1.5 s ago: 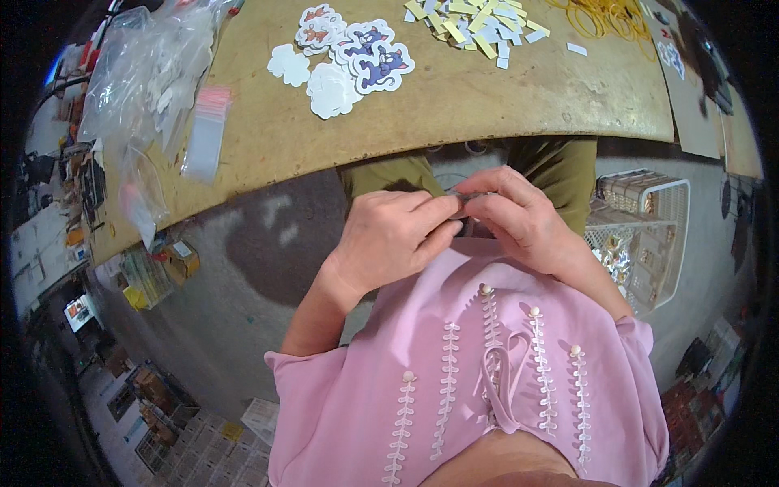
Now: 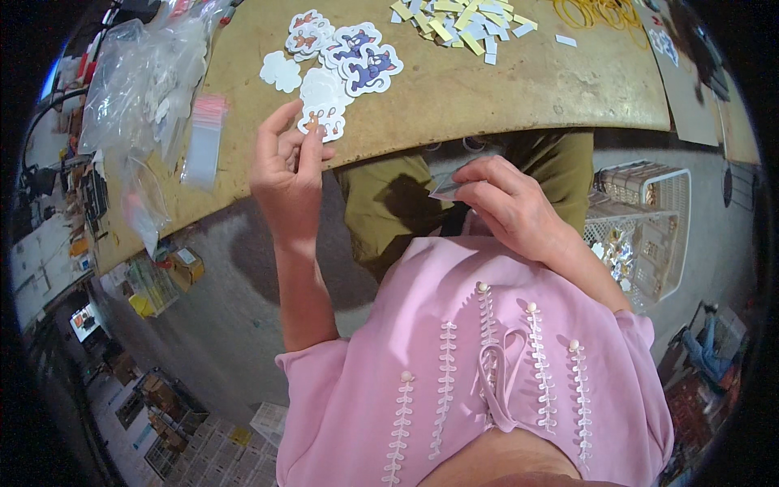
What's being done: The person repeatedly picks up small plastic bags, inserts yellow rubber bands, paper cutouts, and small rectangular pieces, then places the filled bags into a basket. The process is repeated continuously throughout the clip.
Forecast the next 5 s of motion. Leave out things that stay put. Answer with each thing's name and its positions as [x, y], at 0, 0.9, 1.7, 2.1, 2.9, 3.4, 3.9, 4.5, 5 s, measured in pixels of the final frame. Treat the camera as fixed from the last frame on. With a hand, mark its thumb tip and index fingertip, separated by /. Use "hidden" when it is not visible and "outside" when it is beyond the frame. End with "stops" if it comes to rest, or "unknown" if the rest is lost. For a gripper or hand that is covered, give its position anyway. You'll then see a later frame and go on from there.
small clear zip bag: [446, 186] [456, 190] [452, 193] [457, 191] [486, 162] stops
orange mouse paper cutout: [324, 124] [423, 178] hidden hidden hidden hidden hidden hidden hidden
orange mouse paper cutout: [315, 122] [315, 104] stops
small white rectangular piece: hidden hidden hidden hidden [488, 61] [479, 97] stops
small yellow rectangular piece: hidden hidden hidden hidden hidden [458, 48] [446, 96] [448, 97] [474, 103]
left hand: [312, 127]/[299, 106] [395, 197]/[404, 170] [429, 200]/[437, 179] [432, 209]/[442, 190] [469, 67]/[470, 58] [445, 54]/[449, 41] [426, 71]/[429, 57] [446, 105]/[440, 87] [462, 99]/[463, 84]
right hand: [479, 207]/[467, 194] [470, 211]/[464, 195] [466, 215]/[461, 199] [468, 220]/[464, 201] [498, 207]/[500, 189] [498, 202]/[496, 186] [493, 207]/[496, 185] [495, 202]/[496, 182] [502, 199]/[501, 178]

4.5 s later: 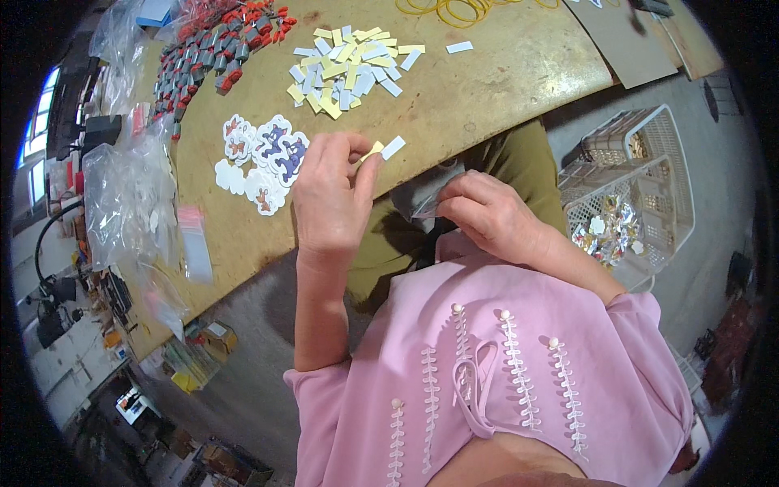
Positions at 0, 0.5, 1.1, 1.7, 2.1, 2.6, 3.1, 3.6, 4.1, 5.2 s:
small clear zip bag: [426, 192] [424, 198] [432, 209] [428, 223] [420, 208] [421, 200] [429, 201] [440, 196] [445, 185] [454, 184]
small yellow rectangular piece: [371, 152] [396, 150] hidden hidden hidden hidden hidden hidden hidden hidden
small red and gray part: hidden hidden hidden [214, 92] [222, 86] [338, 162] [428, 206] [449, 197] [461, 172] hidden
left hand: [372, 161]/[360, 147] [383, 150]/[378, 137] [422, 218]/[422, 209] [398, 234]/[392, 230] [226, 88]/[217, 76] [351, 160]/[345, 137] [347, 178]/[356, 169] [284, 36]/[273, 34] [414, 166]/[424, 142] [464, 37]/[463, 31]
right hand: [453, 229]/[445, 212] [457, 226]/[447, 208] [455, 237]/[449, 215] [468, 236]/[455, 223] [467, 221]/[451, 210] [456, 216]/[439, 208] [456, 232]/[441, 218] [469, 213]/[462, 202] [471, 204]/[463, 188] [479, 238]/[483, 199]

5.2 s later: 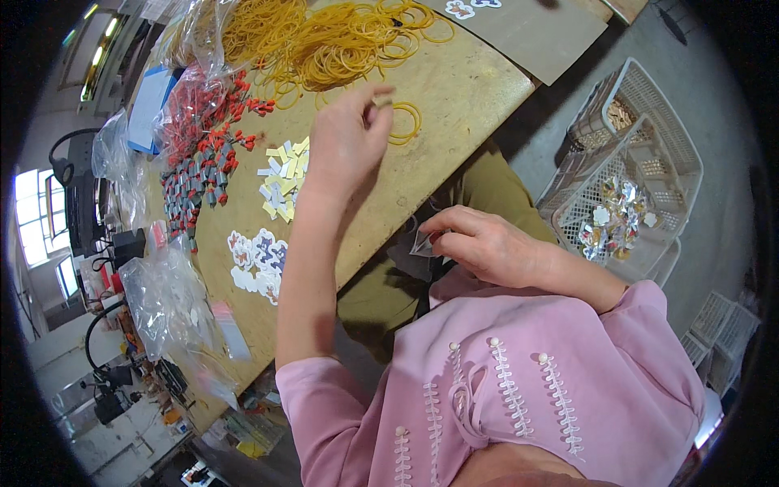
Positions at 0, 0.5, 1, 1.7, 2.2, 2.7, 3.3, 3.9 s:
small clear zip bag: [416, 245] [417, 250] [418, 252] [420, 252] [420, 252] [410, 254] [401, 272] [379, 285]
small bunch of yellow rubber bands: [403, 123] [402, 134] [402, 134] [414, 140] [386, 132] [380, 176] [404, 272] [381, 282]
small white rectangular piece: [369, 136] [369, 136] hidden hidden [371, 154] [369, 148] stops
left hand: [384, 110]/[384, 102] [333, 110]/[325, 102] [380, 123]/[378, 121] [393, 135]/[387, 129] [364, 126]/[362, 124] [351, 181]/[354, 168] [387, 297]/[393, 289] [385, 309]/[356, 273]
right hand: [455, 284]/[442, 252] [454, 287]/[446, 255] [453, 291]/[442, 258] [454, 291]/[446, 258] [455, 274]/[448, 254] [438, 258]/[429, 253] [424, 289]/[405, 285] [401, 284]/[392, 283]

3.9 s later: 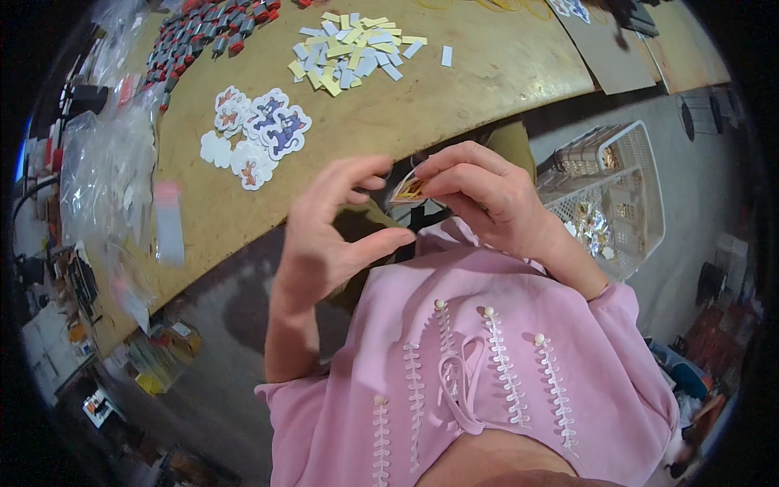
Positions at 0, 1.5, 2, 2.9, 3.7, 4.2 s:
small clear zip bag: [409, 191] [418, 194] [414, 204] [422, 202] [543, 153] hidden
small red and gray part: hidden [429, 208] [430, 194] [431, 176] hidden hidden
small bunch of yellow rubber bands: [411, 189] [412, 200] [414, 210] [417, 224] hidden hidden
stack of red-topped clear zip bags: [168, 224] [168, 224] [168, 224] [168, 224] [168, 224] [172, 204]
left hand: [403, 223]/[388, 167] [387, 181]/[392, 176] [411, 190]/[405, 189] [411, 213]/[415, 199] [403, 218]/[402, 216] [187, 209]/[171, 201]
right hand: [433, 198]/[431, 191] [439, 175]/[431, 170] [429, 182]/[426, 176] [450, 188]/[445, 170] [541, 153]/[536, 139] [561, 193]/[565, 184]

